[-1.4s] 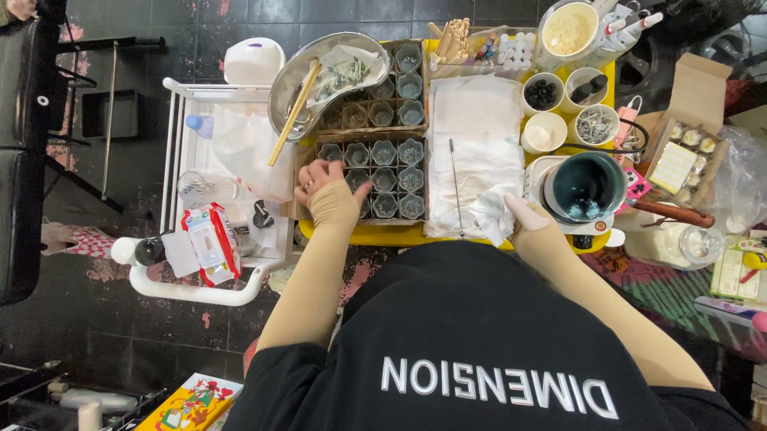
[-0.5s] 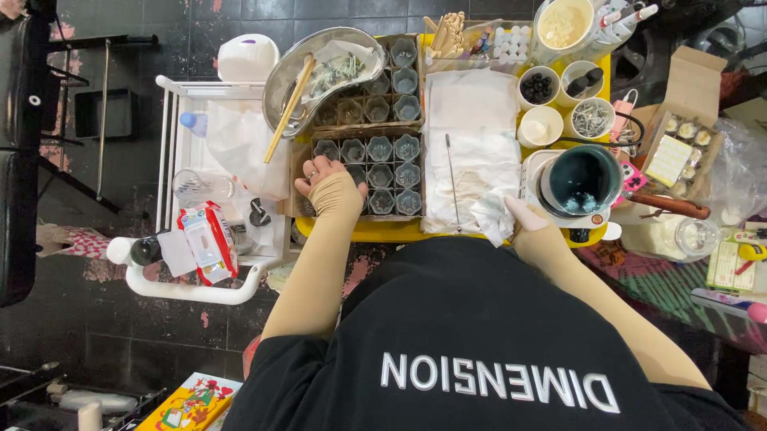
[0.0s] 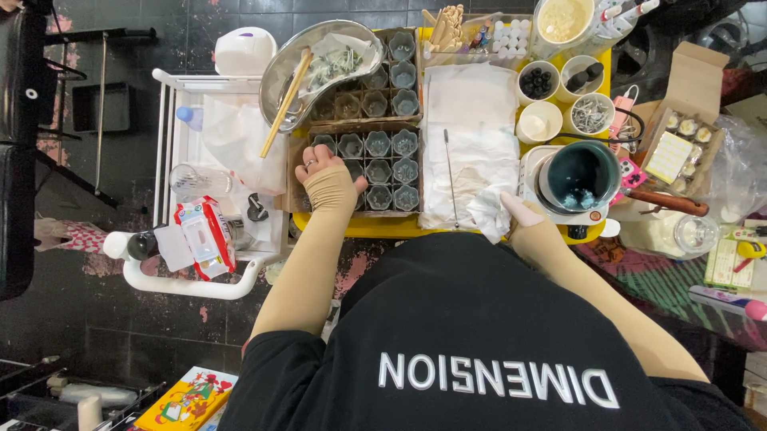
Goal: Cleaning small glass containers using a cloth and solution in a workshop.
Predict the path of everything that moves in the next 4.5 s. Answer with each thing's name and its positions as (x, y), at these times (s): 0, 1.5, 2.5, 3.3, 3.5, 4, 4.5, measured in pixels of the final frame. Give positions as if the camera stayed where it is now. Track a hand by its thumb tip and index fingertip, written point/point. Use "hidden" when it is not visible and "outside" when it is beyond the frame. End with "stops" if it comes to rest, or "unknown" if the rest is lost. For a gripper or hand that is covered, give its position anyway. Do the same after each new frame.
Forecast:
small clear faceted glass: hidden (557, 188) (542, 190) (541, 202) (548, 202) stops
crumpled white wiping cloth: (489, 213) (547, 242) (543, 235) (547, 242) (547, 239) (557, 239) (566, 238)
left hand: (363, 186)/(333, 171) (555, 197)/(546, 177) (538, 208)/(538, 179) (537, 222)/(553, 193) (537, 221)/(557, 194) (525, 217)/(554, 209) (534, 224)/(557, 204)
right hand: (499, 221)/(494, 196) (538, 239)/(584, 197) (531, 230)/(571, 189) (533, 240)/(572, 193) (528, 240)/(578, 192) (524, 248)/(580, 190) (546, 241)/(589, 193)

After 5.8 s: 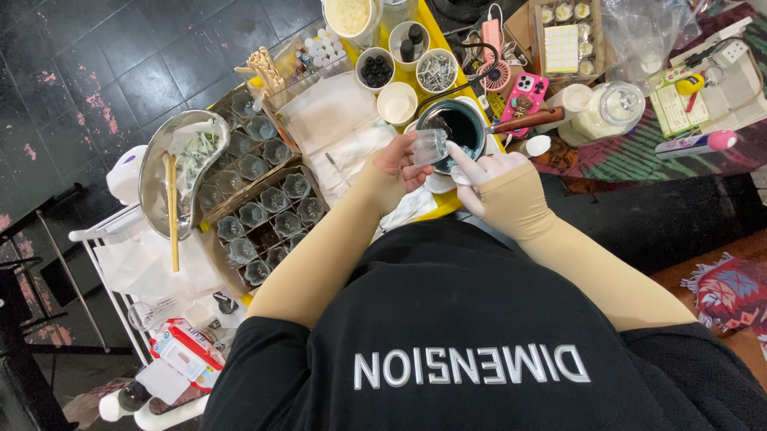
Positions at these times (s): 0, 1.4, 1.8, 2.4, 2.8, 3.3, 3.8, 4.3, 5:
small clear faceted glass: (428, 147) (425, 150) (418, 152) (426, 153) (433, 153) (432, 151) (435, 150) (440, 162) (430, 145)
crumpled white wiping cloth: (461, 175) (471, 176) (476, 182) (472, 184) (470, 185) (467, 186) (472, 185) (467, 181) (471, 178)
left hand: (412, 131)/(424, 143) (404, 133)/(422, 144) (398, 135)/(415, 150) (409, 134)/(422, 150) (414, 136)/(421, 153) (416, 139)/(420, 145) (425, 171)/(421, 151) (426, 180)/(430, 172) (431, 168)/(419, 142)
right hand: (462, 185)/(451, 145) (469, 179)/(462, 143) (479, 192)/(472, 152) (476, 175)/(453, 144) (476, 166)/(458, 137) (471, 182)/(458, 153) (476, 173)/(463, 153) (470, 184)/(453, 152) (481, 180)/(464, 151)

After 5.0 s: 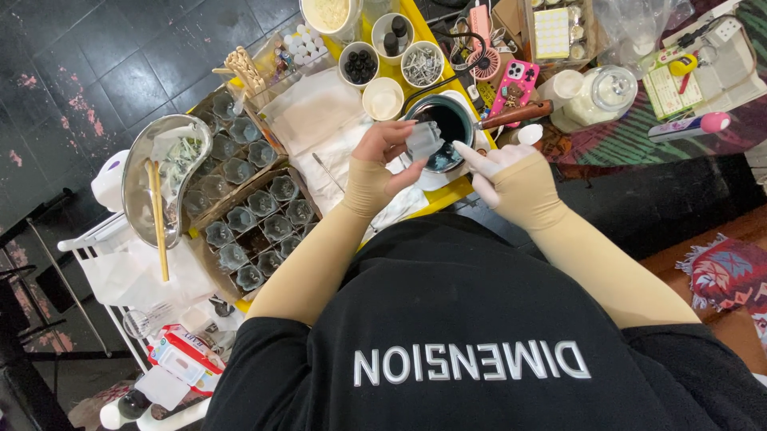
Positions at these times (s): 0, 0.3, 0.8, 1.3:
crumpled white wiping cloth: (465, 173) (467, 172) (470, 170) (468, 158)
left hand: (425, 164)/(411, 138) (407, 138)/(405, 115) (406, 128)/(422, 135) (417, 131)/(422, 143)
right hand: (476, 175)/(458, 146) (478, 188)/(463, 153) (470, 176)/(462, 131) (464, 164)/(459, 119)

